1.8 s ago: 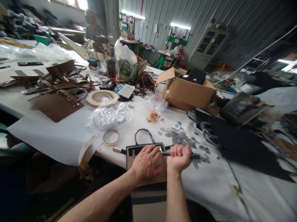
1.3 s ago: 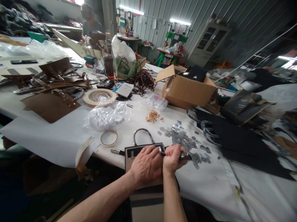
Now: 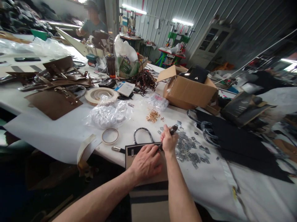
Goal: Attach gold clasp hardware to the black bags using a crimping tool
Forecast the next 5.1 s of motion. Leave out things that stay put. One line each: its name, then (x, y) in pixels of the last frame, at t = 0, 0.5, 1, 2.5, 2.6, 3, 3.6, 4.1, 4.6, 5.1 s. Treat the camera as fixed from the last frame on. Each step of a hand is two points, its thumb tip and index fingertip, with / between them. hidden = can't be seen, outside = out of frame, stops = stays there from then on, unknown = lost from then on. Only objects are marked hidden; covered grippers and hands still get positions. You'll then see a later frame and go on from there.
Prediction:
metal crimping pliers: (170, 134) (173, 144) hidden (156, 151) (153, 147) (162, 138) (158, 147) (164, 151) (155, 157) (153, 141)
left hand: (161, 166)/(160, 158) (161, 167)/(159, 158) (161, 167)/(158, 159) (144, 154)/(147, 151) (143, 154)/(146, 151) (144, 155)/(144, 152) (144, 155)/(145, 152) (144, 158)/(145, 152) (144, 159)/(145, 153) (146, 162)/(145, 147)
right hand: (164, 126)/(167, 135) (173, 133)/(173, 143) unknown

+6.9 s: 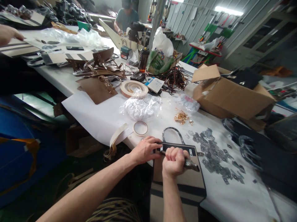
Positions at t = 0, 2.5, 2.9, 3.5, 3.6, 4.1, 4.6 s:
long masking tape strip: (116, 136) (116, 136) (116, 136) (117, 139) (116, 140) (116, 144) (110, 143)
left hand: (163, 158)/(164, 148) (123, 164)/(123, 161) (121, 126)/(119, 125) (125, 125)/(124, 126) (125, 126)/(125, 127) (125, 127)/(125, 130) (106, 121)/(108, 124)

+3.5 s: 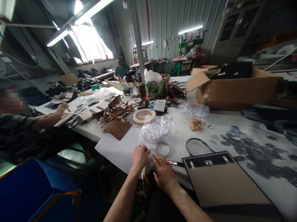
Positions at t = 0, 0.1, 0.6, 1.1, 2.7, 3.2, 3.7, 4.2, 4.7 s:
long masking tape strip: (146, 168) (146, 170) (147, 174) (143, 173) (84, 166) (184, 174) (219, 203) (202, 195) (196, 194)
left hand: (148, 151)/(148, 153) (149, 152)/(149, 153) (149, 154)/(151, 156) (134, 154)/(136, 156) outside (187, 176)/(204, 155) (234, 199)/(228, 200) (212, 193)/(214, 198) (205, 187)/(208, 185)

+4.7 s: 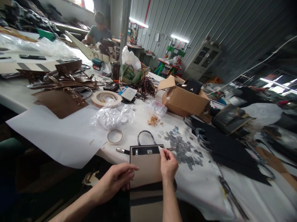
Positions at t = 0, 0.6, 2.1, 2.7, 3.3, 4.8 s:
long masking tape strip: (127, 178) (130, 168) (136, 173) (140, 180) (128, 191) (129, 170)
left hand: (134, 173)/(138, 171) (135, 164)/(138, 162) (139, 172)/(146, 149) (140, 179)/(139, 185) (135, 191)/(135, 196) (129, 171)/(129, 150)
right hand: (162, 149)/(163, 150) (161, 149)/(162, 150) (140, 172)/(135, 164) (145, 180)/(141, 184) (151, 152)/(151, 143) (151, 143)/(149, 144)

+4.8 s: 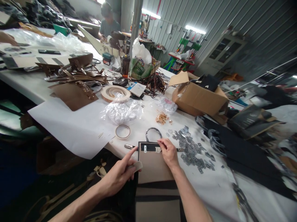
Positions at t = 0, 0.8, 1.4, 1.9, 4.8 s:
long masking tape strip: (137, 166) (129, 185) (112, 196) (93, 186) (90, 149)
left hand: (136, 167)/(137, 146) (134, 177)/(144, 153) (135, 192)/(135, 197) (118, 163)/(119, 170) (128, 150)/(132, 148)
right hand: (159, 141)/(157, 141) (142, 175)/(133, 167) (137, 191)/(130, 191) (124, 196)/(115, 202) unknown

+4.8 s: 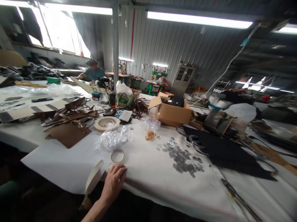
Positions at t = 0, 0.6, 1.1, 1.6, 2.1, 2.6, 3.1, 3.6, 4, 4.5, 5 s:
long masking tape strip: (92, 177) (91, 179) (92, 175) (94, 171) (98, 166) (100, 164) (98, 167) (97, 171) (95, 174) stops
small gold clasp piece: hidden hidden hidden hidden hidden hidden hidden (163, 137) (156, 160) stops
left hand: (125, 173)/(128, 170) (117, 169)/(121, 161) (119, 164)/(123, 160) (121, 165)/(125, 166) (121, 163)/(125, 164) (122, 161)/(126, 160) (157, 135)/(162, 134) (162, 137)/(165, 136) (157, 160)/(156, 159) (156, 163)/(158, 161) (155, 163)/(158, 161)

